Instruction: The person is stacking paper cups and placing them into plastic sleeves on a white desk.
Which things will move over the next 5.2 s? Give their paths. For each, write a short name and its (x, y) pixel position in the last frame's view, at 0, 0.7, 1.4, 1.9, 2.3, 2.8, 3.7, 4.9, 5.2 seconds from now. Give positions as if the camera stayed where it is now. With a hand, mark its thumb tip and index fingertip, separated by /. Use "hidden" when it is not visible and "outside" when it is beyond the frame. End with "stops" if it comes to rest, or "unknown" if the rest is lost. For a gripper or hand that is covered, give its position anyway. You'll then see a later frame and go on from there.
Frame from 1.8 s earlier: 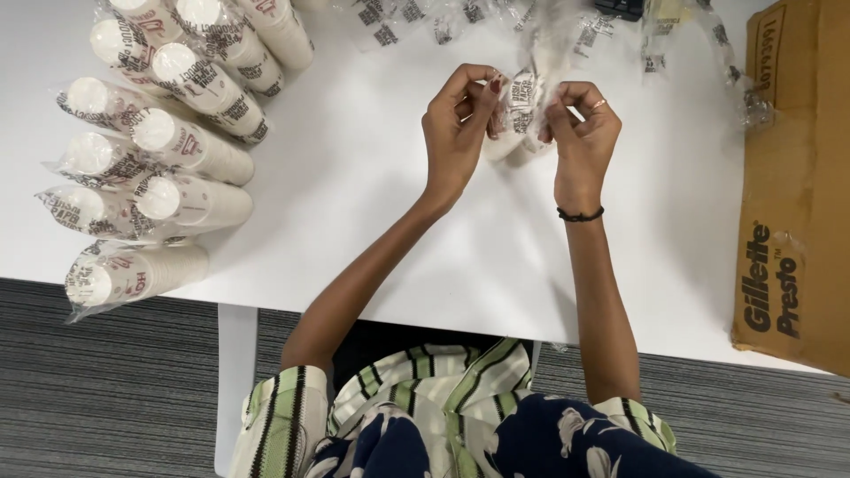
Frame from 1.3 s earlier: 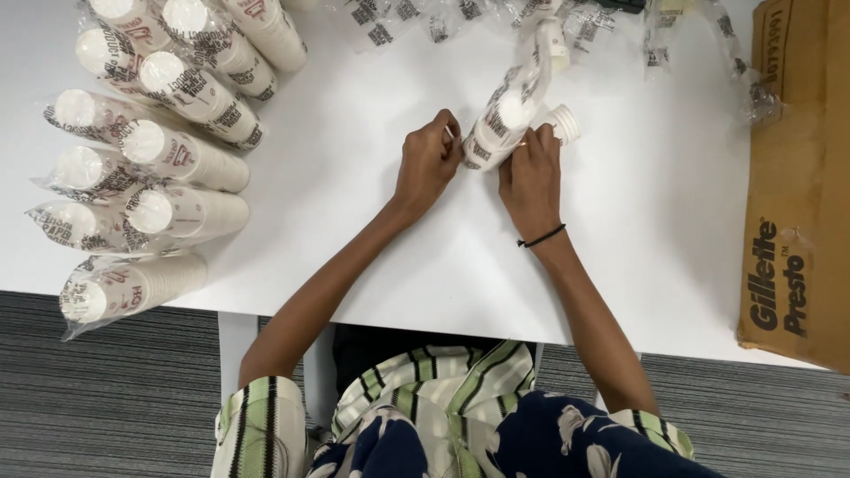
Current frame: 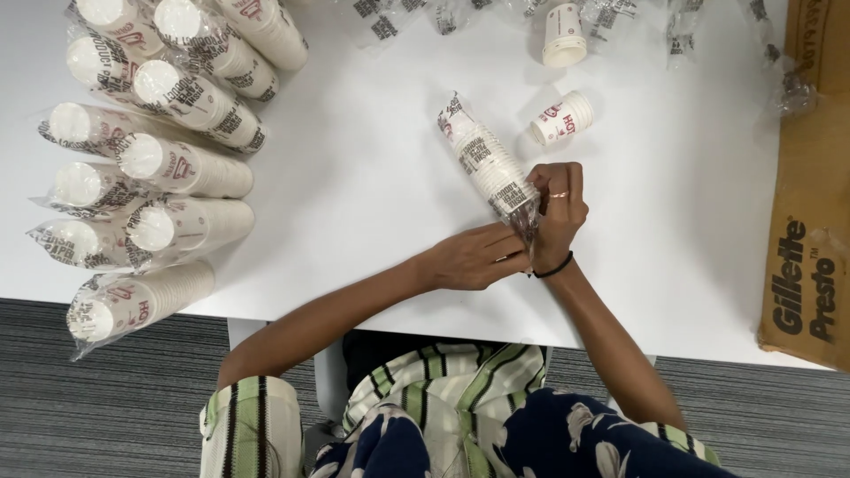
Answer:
plastic-sleeved stack of paper cups: (490, 167) (478, 124) (479, 122) (505, 140) (439, 114) (282, 50) (299, 69) stops
short stack of HOT paper cups: (560, 119) (560, 119) (560, 119) (560, 119) (560, 119) (560, 119) (552, 135) (521, 159) (516, 164)
left hand: (511, 261)/(524, 259) (464, 182)/(486, 151) (466, 176)/(476, 156) (497, 224)/(495, 190) (462, 147)/(419, 90) (325, 69)/(258, 64) (559, 165)/(555, 92) (519, 186)/(518, 143) (521, 191)/(522, 145)
right hand: (525, 180)/(537, 173) (488, 204)/(495, 178) (489, 203)/(500, 183) (509, 194)/(525, 177) (479, 197)/(489, 171) (515, 178)/(512, 170) (562, 140)/(560, 130) (556, 166)/(569, 154) (538, 176)/(543, 168)

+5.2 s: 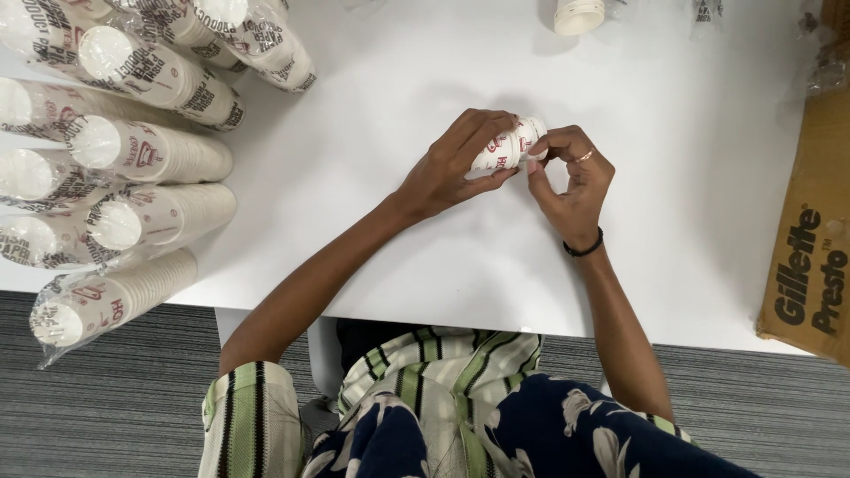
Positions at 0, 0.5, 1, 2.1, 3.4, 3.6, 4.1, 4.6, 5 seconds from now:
short stack of HOT paper cups: (506, 146) (511, 146) (512, 145) (499, 173) (468, 187) (468, 187) (468, 187) (460, 217) (503, 132)
short stack of white paper cups: (578, 15) (578, 15) (578, 15) outside (479, 130) (476, 132) (481, 130) (430, 76) (454, 104)
left hand: (512, 174)/(514, 123) (513, 174)/(517, 127) (515, 174)/(512, 117) (515, 202)/(521, 134) (497, 139)/(497, 96) (500, 149)/(500, 113) (501, 146)/(502, 102) (465, 101)/(456, 53) (476, 135)/(466, 78)
right hand: (531, 158)/(537, 148) (527, 154)/(550, 136) (510, 162)/(553, 120) (552, 27)/outside (495, 156)/(519, 104) (494, 160)/(517, 108) (495, 164)/(531, 107) (447, 241)/(457, 187) (475, 153)/(497, 108)

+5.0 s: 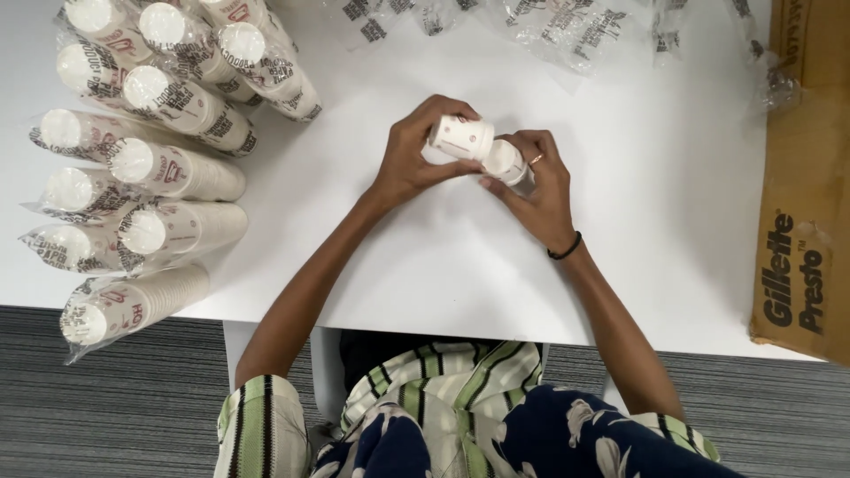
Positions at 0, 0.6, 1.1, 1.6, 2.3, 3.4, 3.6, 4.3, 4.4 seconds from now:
short stack of HOT paper cups: (505, 162) (505, 177) (508, 180) (514, 186) (516, 180) (565, 203) stops
short stack of white paper cups: (462, 137) (513, 168) (514, 170) (526, 179) (528, 174) (586, 196) stops
single HOT paper cup: outside outside outside outside (653, 81) hidden hidden hidden hidden
brown Gillette cardboard box: (807, 186) (807, 186) (807, 186) (807, 186) (807, 186) (807, 186) outside outside (800, 227)
left hand: (481, 165)/(471, 116) (523, 201)/(526, 155) (527, 202)/(534, 157) (532, 215)/(534, 168) (530, 210)/(531, 158) (514, 227)/(534, 122) (530, 194)/(527, 105) outside (787, 255)/(827, 258)
right hand: (479, 181)/(498, 142) outside outside outside (625, 84)/(678, 27) outside outside outside (827, 325)/(829, 340)

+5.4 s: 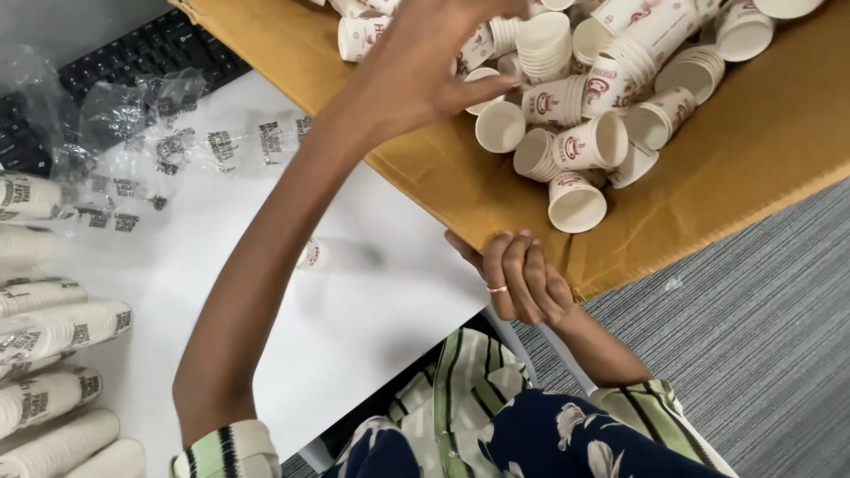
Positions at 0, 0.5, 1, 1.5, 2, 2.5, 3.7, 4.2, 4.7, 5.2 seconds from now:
brown Gillette cardboard box: (584, 119) (590, 103) (598, 117) (575, 119) (564, 120) (571, 123) (569, 121) (569, 124) (569, 123) (582, 130)
handful of paper cups: hidden hidden hidden (433, 30) hidden hidden (207, 94) stops
handful of paper cups: hidden hidden hidden hidden hidden hidden (426, 22) (139, 54) hidden hidden
right hand: (455, 235)/(509, 237) (455, 230)/(514, 230) (462, 228)/(522, 231) (463, 226)/(525, 232) (466, 228)/(526, 236) (473, 230)/(535, 238) (472, 233)/(532, 239) (467, 236)/(530, 237) (471, 237)/(532, 240) (477, 241)/(543, 241)

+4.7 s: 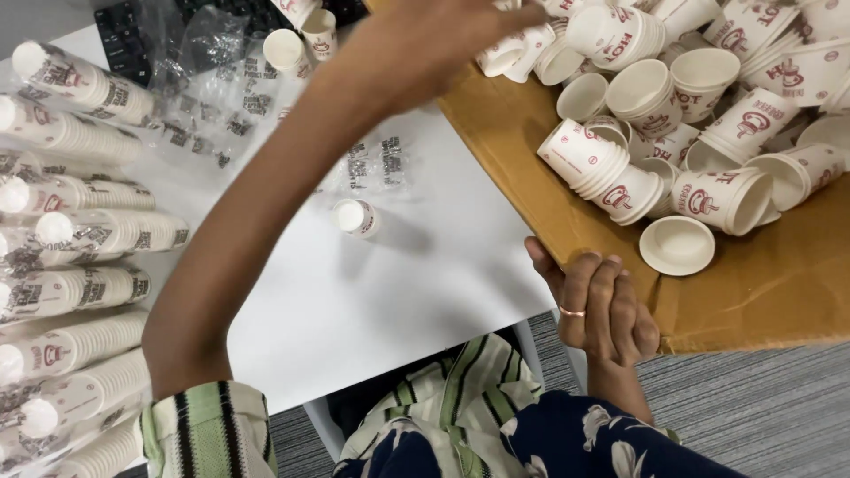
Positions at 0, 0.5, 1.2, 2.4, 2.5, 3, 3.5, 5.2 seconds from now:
brown Gillette cardboard box: (664, 153) (679, 164) (684, 155) (682, 151) (675, 149) (689, 159) (699, 183) (703, 180)
handful of paper cups: hidden hidden hidden hidden hidden (646, 119) (556, 64) (307, 57)
left hand: (465, 32)/(493, 14) (247, 40)/(233, 22) (452, 3)/outside (345, 48)/(331, 2) (366, 37)/outside (615, 134)/(638, 86) (542, 93)/(556, 16) unknown
right hand: (534, 240)/(596, 258) (539, 246)/(605, 263) (531, 259)/(596, 267) (534, 255)/(597, 265) (533, 256)/(596, 266) (532, 262)/(598, 277) (538, 265)/(598, 281) (548, 260)/(609, 279)

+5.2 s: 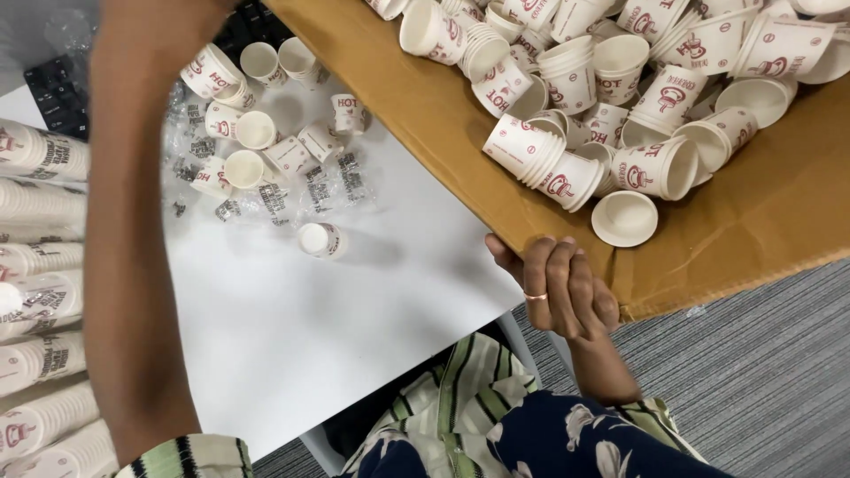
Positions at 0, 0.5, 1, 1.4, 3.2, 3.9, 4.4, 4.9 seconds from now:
brown Gillette cardboard box: (618, 133) (612, 135) (608, 137) (615, 136) (583, 94) (646, 115) (641, 89) (599, 105)
nested bunch of paper cups: hidden (231, 53) (273, 111) (273, 111) (273, 111) (273, 111) (273, 111) hidden
handful of paper cups: (481, 50) (481, 50) (481, 50) (516, 52) hidden hidden hidden hidden
right hand: (493, 236)/(552, 244) (498, 233)/(556, 243) (502, 236)/(555, 245) (501, 245)/(553, 252) (501, 246)/(555, 238) (517, 225)/(571, 226) (689, 162)/(748, 159) (520, 110)/(553, 58)

